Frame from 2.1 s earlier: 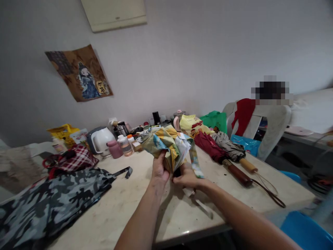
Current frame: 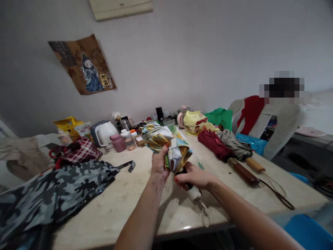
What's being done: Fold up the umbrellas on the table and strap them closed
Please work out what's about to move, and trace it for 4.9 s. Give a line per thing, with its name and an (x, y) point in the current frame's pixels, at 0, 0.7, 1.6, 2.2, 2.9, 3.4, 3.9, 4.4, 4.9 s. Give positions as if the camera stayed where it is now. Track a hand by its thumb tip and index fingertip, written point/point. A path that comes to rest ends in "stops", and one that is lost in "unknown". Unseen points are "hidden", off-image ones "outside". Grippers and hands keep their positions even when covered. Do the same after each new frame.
yellow and white patterned folding umbrella: (173, 151) (172, 149) (180, 152) (175, 151) (178, 152) (182, 152) (185, 163) (178, 159) (183, 166)
left hand: (171, 144)/(168, 141) (181, 150)/(174, 142) (189, 155)/(183, 150) (175, 151)/(175, 148) (183, 159)/(180, 150) (192, 163)/(188, 152) (189, 176)/(194, 168) (179, 168)/(183, 158) (183, 178)/(190, 173)
right hand: (175, 180)/(174, 176) (175, 181)/(177, 179) (203, 140)/(203, 143) (193, 162)/(194, 156) (200, 145)/(201, 145) (181, 150)/(181, 146) (187, 158)/(182, 146) (201, 169)/(198, 169) (197, 155)/(202, 160)

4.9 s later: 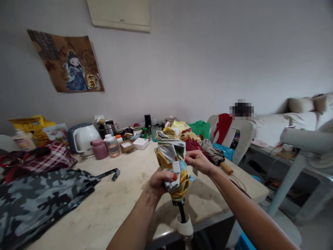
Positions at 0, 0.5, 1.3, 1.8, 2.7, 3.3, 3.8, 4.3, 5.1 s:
yellow and white patterned folding umbrella: (174, 169) (180, 170) (170, 161) (169, 162) (166, 165) (159, 161) (167, 165) stops
left hand: (176, 178)/(180, 174) (183, 183)/(188, 174) (169, 162)/(169, 156) (158, 155)/(172, 154) (167, 153)/(166, 155) (168, 157)/(163, 156) (165, 151)/(169, 156) (171, 157)/(169, 159) (170, 158)/(166, 158)
right hand: (185, 159)/(189, 163) (177, 162)/(181, 161) (178, 198)/(176, 188) (179, 199)/(177, 193) (178, 194)/(174, 188) (190, 175)/(191, 182) (198, 155)/(203, 159) (176, 189)/(178, 199) (175, 180)/(169, 172)

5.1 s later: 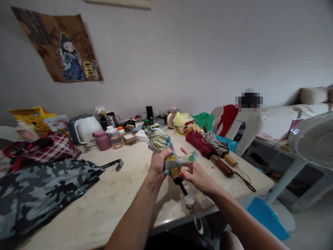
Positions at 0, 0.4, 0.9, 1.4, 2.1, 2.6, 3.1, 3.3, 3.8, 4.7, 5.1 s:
yellow and white patterned folding umbrella: (169, 158) (174, 159) (179, 167) (189, 160) (175, 153) (190, 160) (195, 153) (189, 152) (184, 149) (192, 150) (191, 151)
left hand: (174, 150)/(170, 150) (179, 148)/(176, 147) (180, 150)/(189, 155) (205, 172)/(191, 157) (183, 162)/(180, 158) (185, 172)/(195, 170) (192, 156)/(192, 154) (197, 165)/(187, 156) (187, 163)/(182, 154) (194, 165)/(192, 162) (197, 166)/(191, 164)
right hand: (180, 172)/(173, 164) (185, 149)/(186, 157) (184, 148)/(185, 148) (195, 145)/(197, 149) (212, 148)/(216, 156) (193, 156)/(188, 160) (199, 145)/(200, 147) (194, 148)/(196, 155) (192, 148)/(195, 153) (195, 148)/(197, 156) (193, 150)/(196, 155)

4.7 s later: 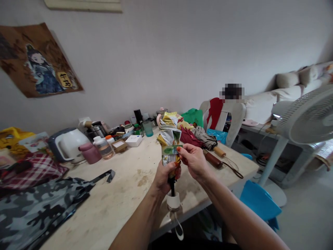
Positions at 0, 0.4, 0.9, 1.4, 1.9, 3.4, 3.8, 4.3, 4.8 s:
yellow and white patterned folding umbrella: (171, 150) (171, 152) (180, 147) (195, 142) (205, 139) (205, 139) (205, 139) (205, 139) hidden
gray camouflage umbrella: (40, 212) (40, 212) (40, 212) (40, 212) (40, 212) (202, 2) (129, 51) (104, 27) outside
left hand: (179, 164)/(178, 161) (181, 164)/(177, 163) (190, 174)/(182, 151) (188, 173)/(188, 163) (134, 180)/(134, 168) (142, 95)/(150, 105) (153, 88)/(155, 94) (144, 77)/(150, 86) unknown
right hand: (176, 147)/(181, 154) (176, 149)/(182, 153) (176, 153)/(178, 146) unknown

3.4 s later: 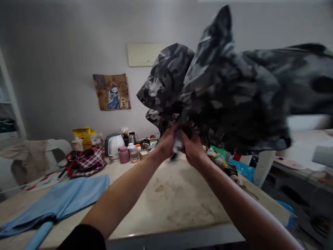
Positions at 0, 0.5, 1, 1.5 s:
gray camouflage umbrella: (213, 94) (179, 105) (172, 97) (173, 80)
left hand: (179, 123)/(182, 128) (184, 119)/(186, 123) (180, 112)/(183, 118) unknown
right hand: (175, 130)/(179, 129) (178, 136)/(181, 136) (175, 134)/(178, 134) (178, 131)/(182, 134)

